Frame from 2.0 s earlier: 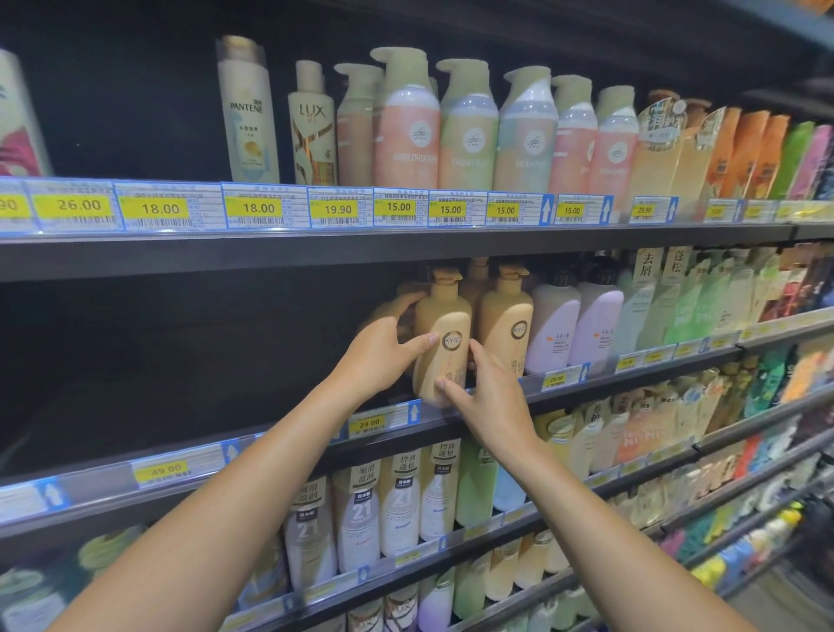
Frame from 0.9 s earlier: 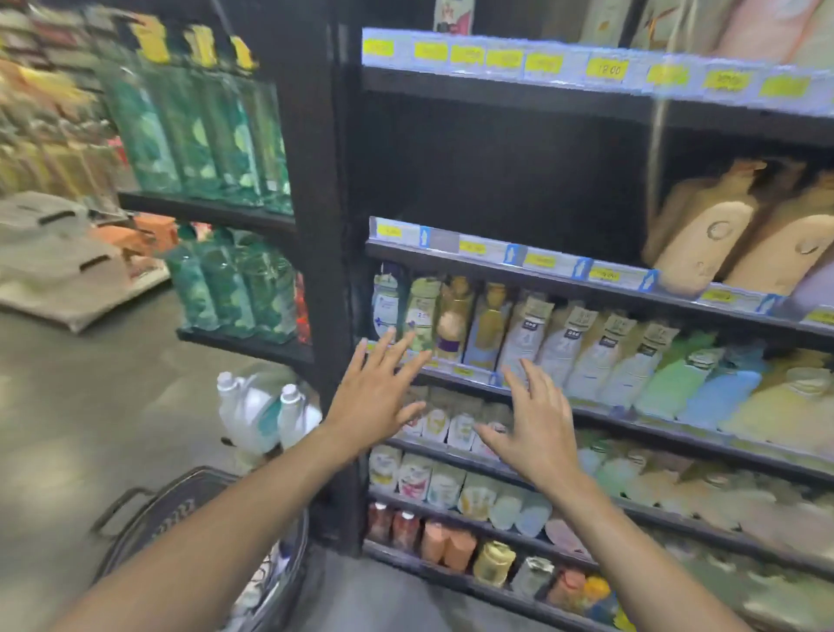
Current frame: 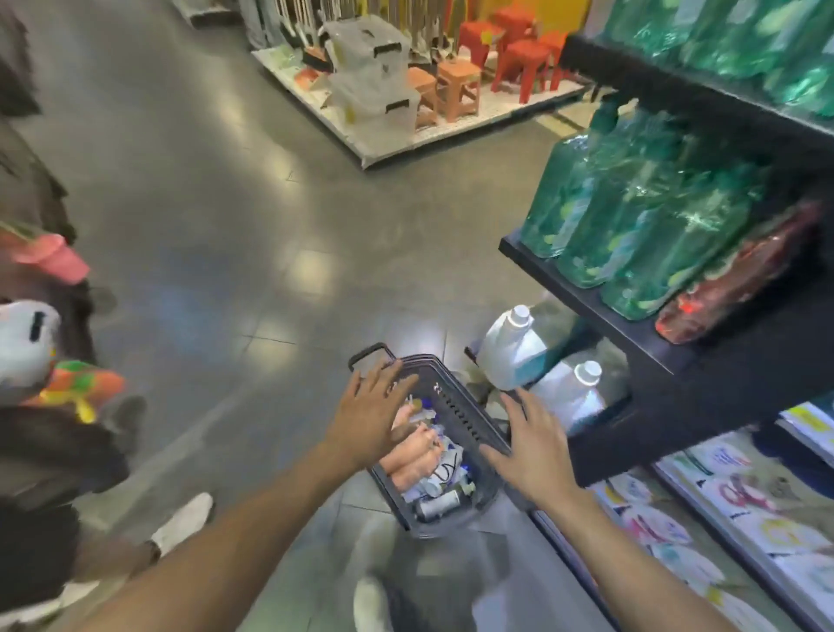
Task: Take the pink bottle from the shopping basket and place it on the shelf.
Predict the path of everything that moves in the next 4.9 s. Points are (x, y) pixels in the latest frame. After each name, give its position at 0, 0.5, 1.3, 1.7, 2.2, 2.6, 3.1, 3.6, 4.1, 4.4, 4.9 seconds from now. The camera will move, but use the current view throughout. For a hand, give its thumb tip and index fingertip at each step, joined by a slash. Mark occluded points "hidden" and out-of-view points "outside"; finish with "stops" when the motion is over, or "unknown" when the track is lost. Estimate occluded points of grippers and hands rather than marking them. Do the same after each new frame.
pink pump bottle: (407, 450) (407, 450) (415, 446) (398, 411) (338, 436) (335, 455) (335, 444) (365, 415) (489, 484) outside hidden
pink pump bottle: (417, 469) (417, 469) (417, 469) (417, 469) (417, 469) (412, 473) (414, 447) (449, 442) (615, 543) outside hidden
left hand: (415, 423)/(412, 373) (411, 436)/(401, 404) (415, 458)/(405, 430) (405, 427)/(388, 402) (350, 447)/(330, 427) (347, 464)/(326, 447) (347, 458)/(327, 436) (374, 441)/(359, 404) (507, 528)/(494, 454) outside/(759, 581) unknown
right hand: (478, 445)/(503, 394) (446, 440)/(454, 407) (449, 460)/(455, 434) (439, 461)/(444, 437) (414, 450)/(426, 463) (409, 454)/(435, 466) (404, 454)/(427, 433) (436, 457)/(465, 429) (617, 582)/(645, 556) outside unknown

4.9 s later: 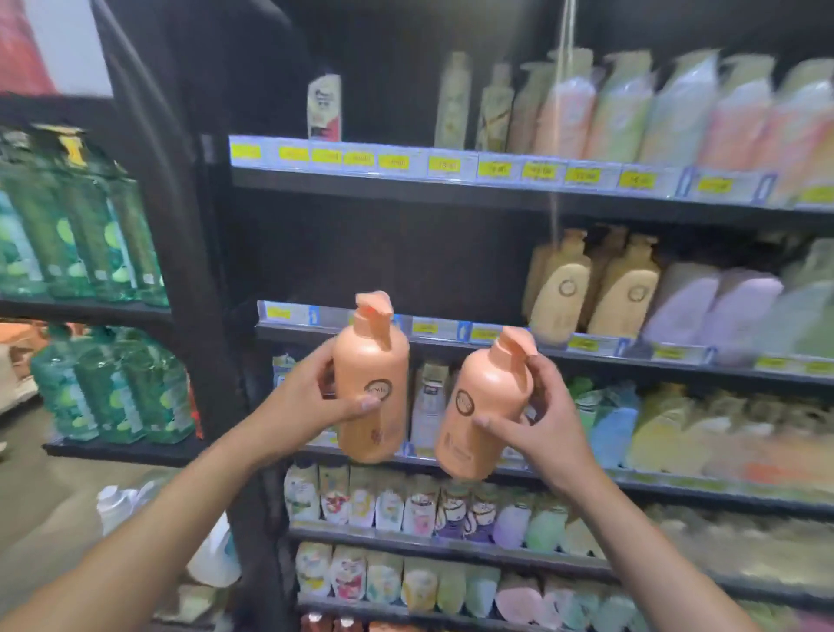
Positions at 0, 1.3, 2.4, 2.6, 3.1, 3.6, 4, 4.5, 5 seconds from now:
pink pump bottle: (371, 382) (499, 281) (497, 253) stops
pink pump bottle: (485, 405) (585, 340) (514, 280) (504, 261) (505, 260) (503, 282) stops
left hand: (382, 399)/(378, 340) (503, 289)/(502, 268) (494, 305)/(507, 267) (493, 291)/(496, 244) (497, 289)/(493, 245) (498, 303)/(489, 265) (501, 298)/(491, 272) (499, 301)/(485, 270) (430, 397)/(422, 334)
right hand: (481, 424)/(512, 355) (574, 361)/(621, 296) (525, 291)/(532, 232) (515, 280)/(530, 220) (510, 277)/(530, 222) (510, 295)/(529, 256) (509, 297)/(530, 261) (511, 303)/(535, 260) (476, 407)/(494, 349)

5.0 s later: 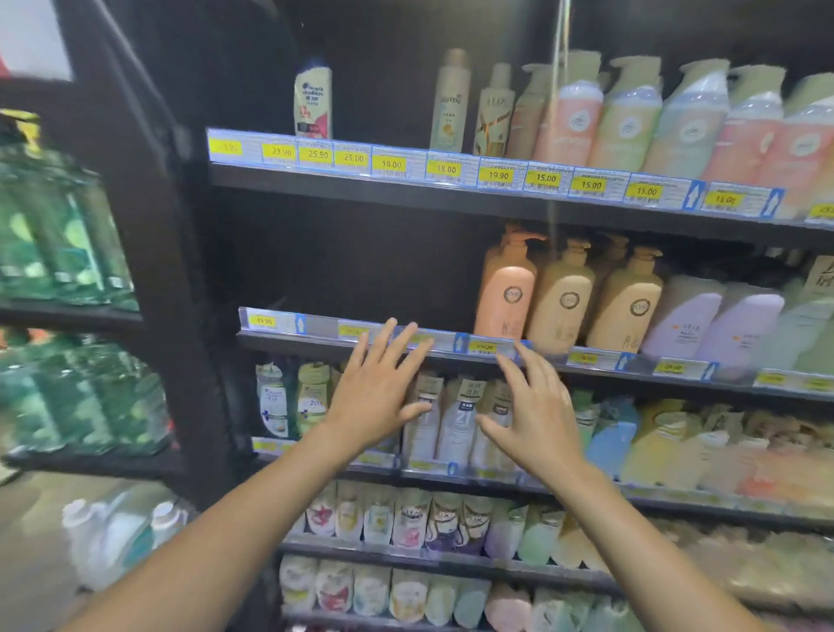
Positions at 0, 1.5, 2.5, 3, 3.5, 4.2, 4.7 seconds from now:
left hand: (427, 411)/(420, 345) outside outside outside outside outside outside
right hand: (475, 423)/(495, 361) outside outside outside outside outside outside

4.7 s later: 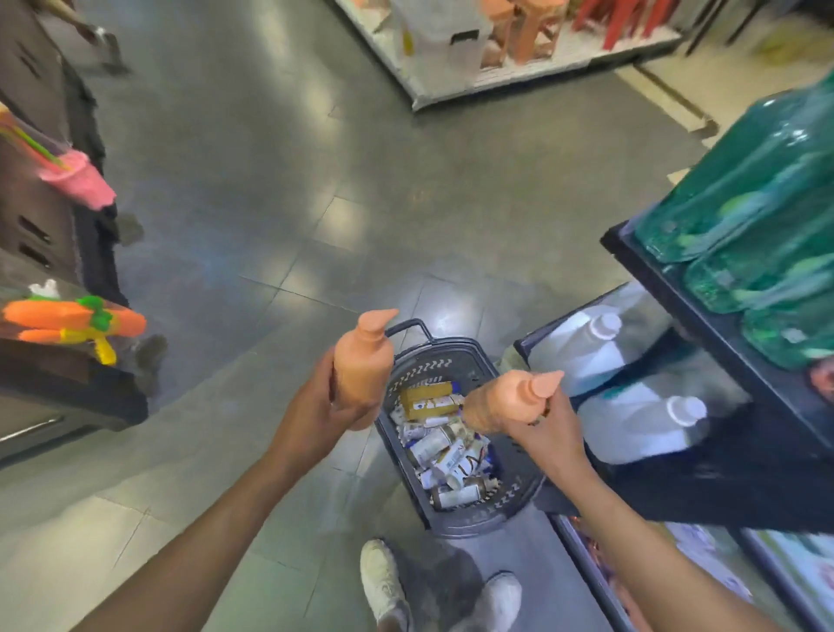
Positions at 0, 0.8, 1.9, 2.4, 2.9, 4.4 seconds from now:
pink pump bottle: (362, 370) outside hidden hidden hidden hidden
left hand: (378, 402)/(355, 345) outside unknown

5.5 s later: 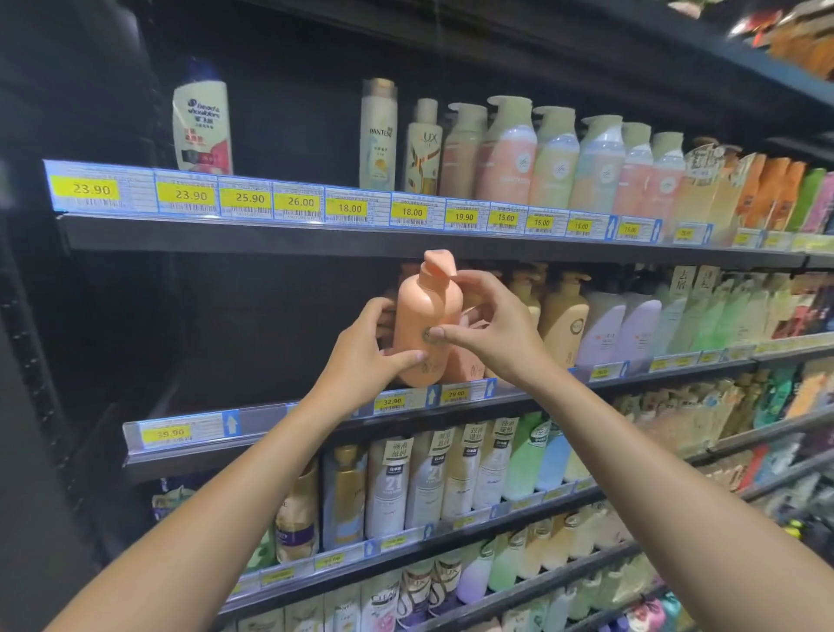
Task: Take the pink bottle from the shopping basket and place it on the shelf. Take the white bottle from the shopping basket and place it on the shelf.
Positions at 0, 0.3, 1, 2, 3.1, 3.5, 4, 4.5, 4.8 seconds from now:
pink pump bottle: (427, 321) (421, 333) stops
left hand: (425, 355)/(402, 309) (418, 368)/(396, 326) (416, 361)/(388, 336) (346, 536)/(305, 454) outside outside outside outside outside
right hand: (426, 333)/(446, 276) (421, 347)/(440, 296) (431, 346)/(444, 304) (411, 517)/(408, 442) outside outside outside outside outside

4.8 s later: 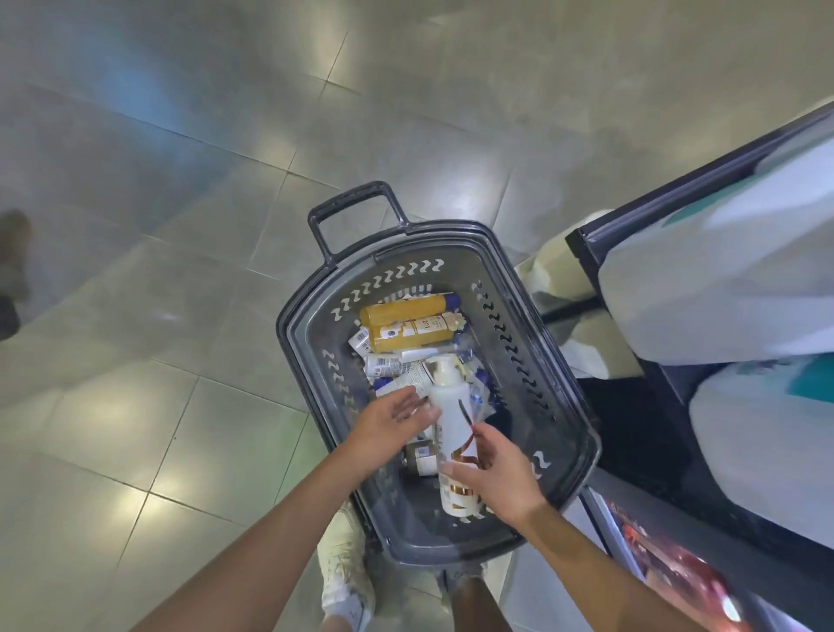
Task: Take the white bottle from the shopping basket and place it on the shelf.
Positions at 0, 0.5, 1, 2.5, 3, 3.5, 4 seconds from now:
white Lux pump bottle with gold swirls: (455, 437) (393, 428) (357, 408) hidden hidden hidden hidden
left hand: (438, 415)/(429, 393) (394, 419)/(388, 402) (354, 409)/(347, 390) unknown
right hand: (441, 472)/(455, 433) (462, 432)/(463, 419) (426, 398)/(455, 400) unknown

